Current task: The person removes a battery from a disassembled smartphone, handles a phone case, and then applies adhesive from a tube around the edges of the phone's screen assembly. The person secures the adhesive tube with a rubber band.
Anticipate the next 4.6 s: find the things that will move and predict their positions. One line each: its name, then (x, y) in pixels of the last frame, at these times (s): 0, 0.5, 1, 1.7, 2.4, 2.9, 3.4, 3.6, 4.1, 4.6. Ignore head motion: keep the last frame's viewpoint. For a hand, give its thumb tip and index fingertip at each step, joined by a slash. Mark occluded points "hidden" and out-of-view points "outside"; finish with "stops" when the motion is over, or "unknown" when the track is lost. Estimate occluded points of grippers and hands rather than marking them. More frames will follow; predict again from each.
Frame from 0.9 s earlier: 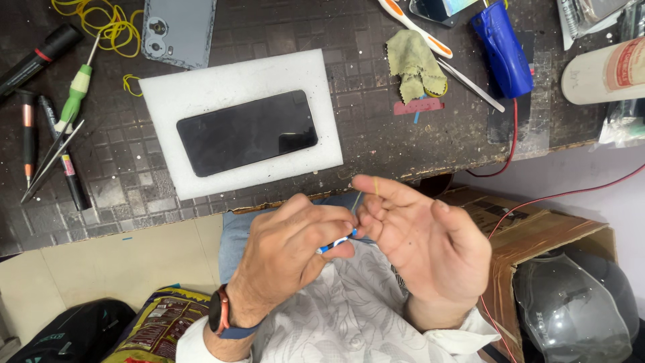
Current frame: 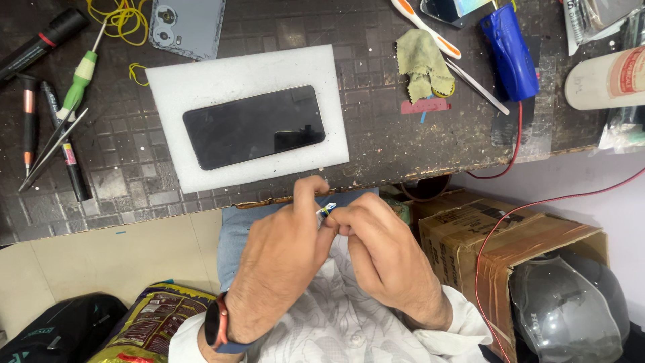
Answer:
blue and white adhesive tube: (324, 212) (323, 226) (318, 225) (314, 229) (315, 230) (317, 237) (313, 231) (316, 234) (300, 228) (315, 242)
yellow rubber band: (326, 213) (332, 219) (327, 221) (324, 223) (321, 222) (324, 228) (321, 228) (326, 230) (339, 218) (335, 210)
left hand: (333, 223)/(320, 198) (330, 232)/(340, 220) (311, 214)/(330, 214) (305, 206)/(318, 219) (303, 204)/(316, 217) (306, 208)/(327, 217) (328, 219)/(332, 226) (329, 222)/(332, 224) (308, 227)/(302, 216) (335, 233)/(314, 228)
right hand: (360, 237)/(336, 220) (366, 234)/(343, 224) (343, 231)/(348, 228) (333, 234)/(340, 225) (331, 231)/(334, 209) (336, 230)/(339, 212) (337, 230)/(342, 220) (343, 235)/(356, 221) (420, 215)/(378, 222) (437, 222)/(345, 192)

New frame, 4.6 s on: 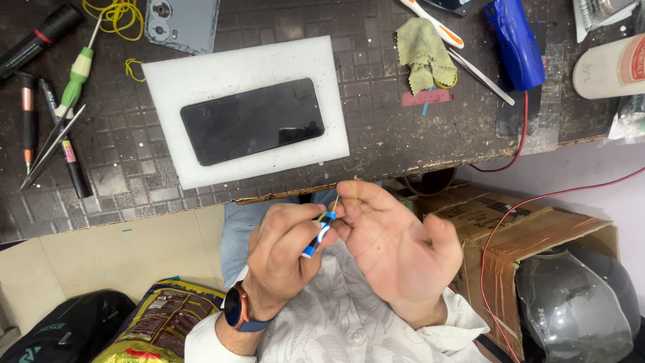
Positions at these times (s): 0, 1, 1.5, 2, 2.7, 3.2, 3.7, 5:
blue and white adhesive tube: (316, 237) (308, 226) (324, 212) (342, 189) (341, 182) (363, 167) (423, 111) (420, 110)
yellow rubber band: (336, 205) (321, 220) (324, 203) (357, 176) (355, 169) (385, 151) (437, 101) (432, 103)
left hand: (336, 228)/(314, 223) (313, 215)/(315, 209) (319, 206)/(324, 186) (317, 212)/(311, 186) (314, 203)/(303, 184) (283, 191)/(272, 172) (277, 163)/(240, 102) (312, 172)/(290, 110)
right hand: (439, 216)/(345, 186) (334, 216)/(346, 210) (340, 206)/(340, 186) (379, 174)/(354, 172) (359, 181)/(357, 171) (377, 155)/(370, 147) (432, 99)/(435, 90) (418, 120)/(442, 104)

